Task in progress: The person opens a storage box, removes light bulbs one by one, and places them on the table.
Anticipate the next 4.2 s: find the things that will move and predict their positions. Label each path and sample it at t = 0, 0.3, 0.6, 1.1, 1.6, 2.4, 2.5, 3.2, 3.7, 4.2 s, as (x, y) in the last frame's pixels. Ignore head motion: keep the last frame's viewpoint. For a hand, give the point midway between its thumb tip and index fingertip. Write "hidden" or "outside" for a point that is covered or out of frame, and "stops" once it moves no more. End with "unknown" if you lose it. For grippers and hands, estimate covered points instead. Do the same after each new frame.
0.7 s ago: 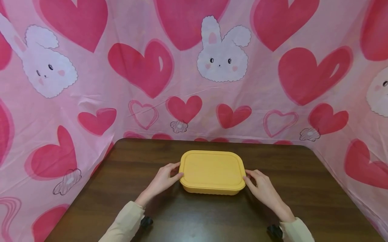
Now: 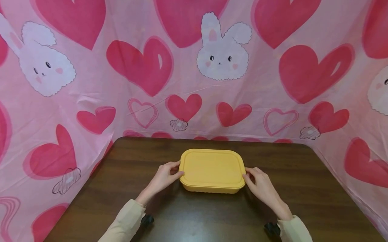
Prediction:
yellow box lid: (212, 168) (213, 167) (212, 167) (207, 165) (196, 165) (169, 169) (164, 169) (143, 172) (136, 176) (133, 183)
left hand: (183, 168) (183, 168) (182, 168) (176, 165) (164, 166) (136, 168) (132, 168) (109, 172) (100, 177) (99, 182)
right hand: (244, 175) (245, 173) (245, 172) (239, 173) (227, 174) (198, 181) (194, 183) (170, 186) (162, 190) (158, 197)

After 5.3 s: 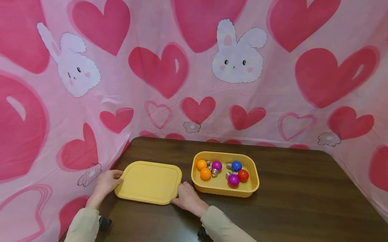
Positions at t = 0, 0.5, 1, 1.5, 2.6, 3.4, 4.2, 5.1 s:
left hand: (120, 178) (121, 178) (121, 180) (121, 180) (153, 168) (183, 171) (195, 174) (197, 176)
right hand: (173, 201) (173, 199) (173, 199) (173, 198) (177, 196) (206, 180) (228, 177) (232, 183)

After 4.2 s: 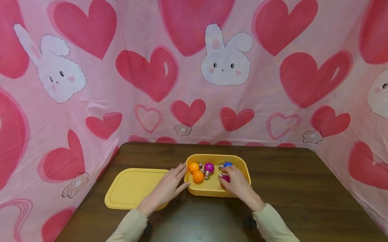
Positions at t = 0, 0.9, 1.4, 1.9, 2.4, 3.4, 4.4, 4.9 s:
purple light bulb: (225, 179) (224, 179) (223, 179) (223, 177) (232, 170) (260, 168) (267, 173) (267, 173)
right hand: (220, 178) (225, 183) (223, 183) (223, 180) (233, 173) (262, 171) (271, 175) (272, 175)

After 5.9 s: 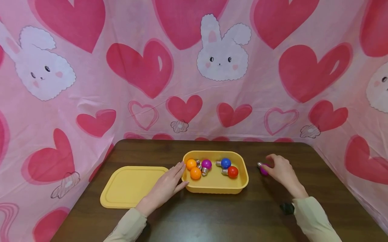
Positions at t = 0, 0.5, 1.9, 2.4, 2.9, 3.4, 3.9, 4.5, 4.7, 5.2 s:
red light bulb: (231, 172) (231, 172) (230, 172) (229, 174) (228, 171) (233, 166) (246, 158) (264, 160) (268, 160) (276, 164)
right hand: (265, 164) (250, 162) (230, 174) (229, 176) (229, 174) (234, 169) (248, 161) (267, 162) (272, 163) (280, 166)

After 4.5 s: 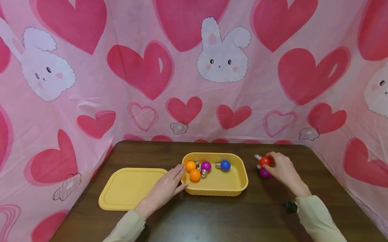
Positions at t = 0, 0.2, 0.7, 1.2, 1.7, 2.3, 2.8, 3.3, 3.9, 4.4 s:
red light bulb: (263, 161) (268, 162) (276, 166) (276, 169) stops
right hand: (266, 164) (271, 165) (279, 168) (280, 171) (279, 172) (279, 172) (281, 172) (282, 171) (283, 171) (277, 166)

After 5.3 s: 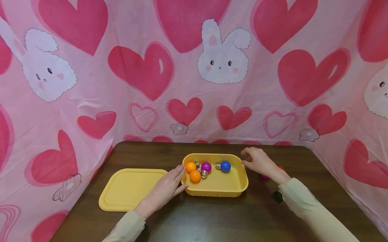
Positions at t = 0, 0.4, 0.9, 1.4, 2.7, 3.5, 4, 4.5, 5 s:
blue light bulb: (224, 166) (224, 166) (224, 166) (224, 167) (226, 171) (228, 166) (240, 154) (270, 152) (285, 160)
right hand: (243, 160) (234, 165) (228, 166) (225, 168) (227, 173) (228, 169) (242, 156) (272, 154) (289, 163)

